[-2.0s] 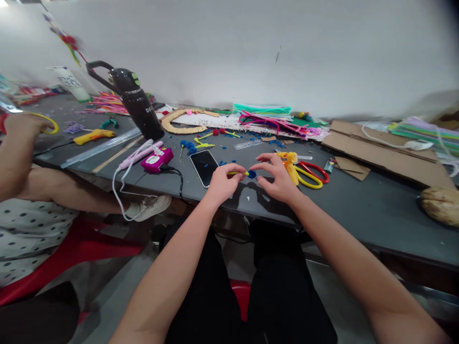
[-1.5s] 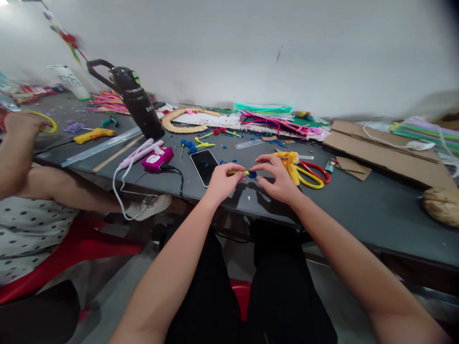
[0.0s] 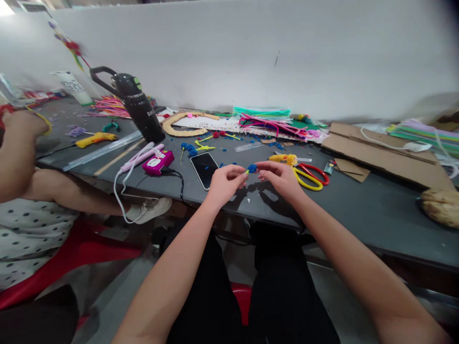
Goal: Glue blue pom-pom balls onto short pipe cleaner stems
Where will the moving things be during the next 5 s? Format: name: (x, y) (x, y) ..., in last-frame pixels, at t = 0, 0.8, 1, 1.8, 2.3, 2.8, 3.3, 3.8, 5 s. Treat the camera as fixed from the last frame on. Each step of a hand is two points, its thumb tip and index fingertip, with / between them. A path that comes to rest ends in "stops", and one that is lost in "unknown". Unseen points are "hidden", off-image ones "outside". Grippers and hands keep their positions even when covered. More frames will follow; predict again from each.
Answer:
yellow-green stem with blue pom-pom head: (250, 170) (250, 173) (250, 172) (250, 172) (250, 172) (250, 173) (250, 173) (250, 173) (209, 157)
left hand: (250, 176)/(247, 174) (252, 180)/(252, 181) (251, 180)/(251, 181) (251, 180)/(251, 179) (250, 180)/(251, 180) (251, 181)/(252, 181) (252, 181)/(251, 181) (253, 181)/(252, 181) (211, 162)/(210, 164)
right hand: (259, 172)/(254, 167) (253, 179)/(252, 169) (253, 177)/(252, 169) (254, 177)/(252, 169) (255, 177)/(252, 169) (254, 178)/(252, 169) (255, 178)/(252, 170) (254, 178)/(252, 170) (252, 180)/(254, 184)

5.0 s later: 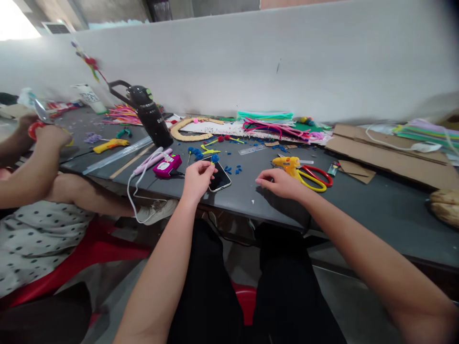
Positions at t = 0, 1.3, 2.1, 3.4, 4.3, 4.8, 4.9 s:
yellow-green stem with blue pom-pom head: (214, 161) (247, 161) (243, 166) (248, 166) (247, 166) (241, 162) (243, 162)
yellow hot glue gun: (288, 163) (288, 163) (284, 165) (281, 169) (280, 169) (283, 167) (284, 166)
left hand: (216, 165)/(215, 167) (247, 164)/(246, 171) (240, 168)/(242, 173) (247, 170)/(247, 178) (245, 170)/(246, 178) (240, 166)/(242, 173) (241, 166)/(242, 172)
right hand: (256, 182)/(257, 185) (297, 179)/(299, 178) (274, 175)/(274, 173) (273, 179)/(270, 178) (272, 179)/(271, 180) (275, 176)/(277, 178) (276, 175)/(281, 179)

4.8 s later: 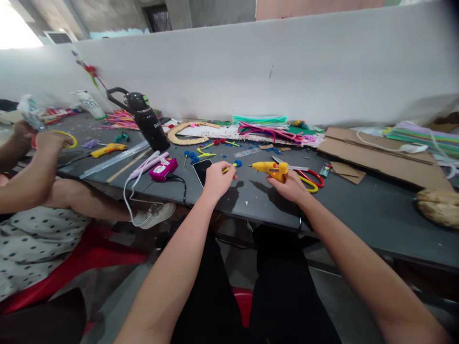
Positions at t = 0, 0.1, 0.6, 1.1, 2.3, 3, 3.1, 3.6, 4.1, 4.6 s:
yellow-green stem with blue pom-pom head: (235, 164) (237, 165) (241, 167) (241, 164) (243, 164) (247, 165) (247, 164) (251, 166) stops
left hand: (234, 169)/(236, 176) (235, 168)/(237, 175) (240, 170)/(241, 177) (241, 167)/(242, 173) (242, 168)/(244, 171) (246, 169)/(247, 173) (248, 168)/(249, 172) stops
right hand: (269, 178)/(271, 180) (270, 177)/(275, 180) (295, 177)/(290, 173) (258, 184)/(255, 179) (253, 181)/(250, 172) (253, 177)/(253, 178) (252, 178)/(254, 178) (252, 179)/(253, 174) (251, 178)/(253, 178) (253, 178)/(254, 180)

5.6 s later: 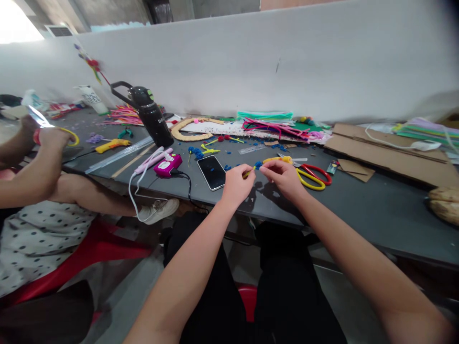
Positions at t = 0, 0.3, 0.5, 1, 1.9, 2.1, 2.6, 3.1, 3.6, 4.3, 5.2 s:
yellow-green stem with blue pom-pom head: (256, 166) (257, 166) (257, 167) (254, 170) (253, 173) (253, 173) (254, 173) (254, 171) (254, 173) stops
right hand: (261, 170)/(263, 171) (262, 169)/(263, 170) (262, 169)/(263, 170) (259, 171)/(261, 172) (258, 174)/(259, 175) (258, 174)/(259, 175) (258, 174)/(260, 176) (259, 173)/(261, 174) (259, 173)/(260, 174) (260, 170)/(263, 173) (256, 175)/(253, 175)

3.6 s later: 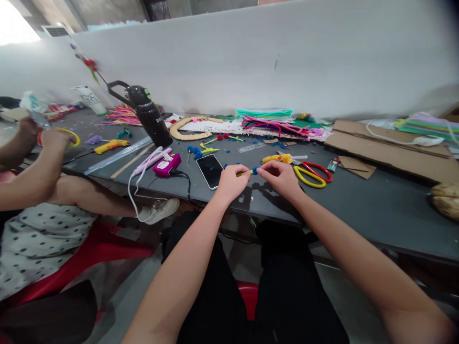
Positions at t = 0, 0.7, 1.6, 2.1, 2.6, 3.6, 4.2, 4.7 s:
yellow-green stem with blue pom-pom head: (253, 171) (251, 171) (251, 174) (250, 174) (251, 176) (251, 176) (232, 169) (215, 164)
left hand: (251, 173)/(252, 179) (249, 173)/(249, 178) (249, 176)/(249, 180) (248, 176)/(249, 181) (249, 177)/(250, 181) (250, 177)/(251, 182) (230, 171)/(231, 174) (211, 167)/(213, 171)
right hand: (258, 171)/(260, 173) (260, 169)/(263, 172) (255, 173)/(253, 173) (255, 174)/(251, 173) (255, 176)/(252, 175) (255, 176)/(252, 176) (256, 176)/(254, 177) (237, 171)/(237, 168)

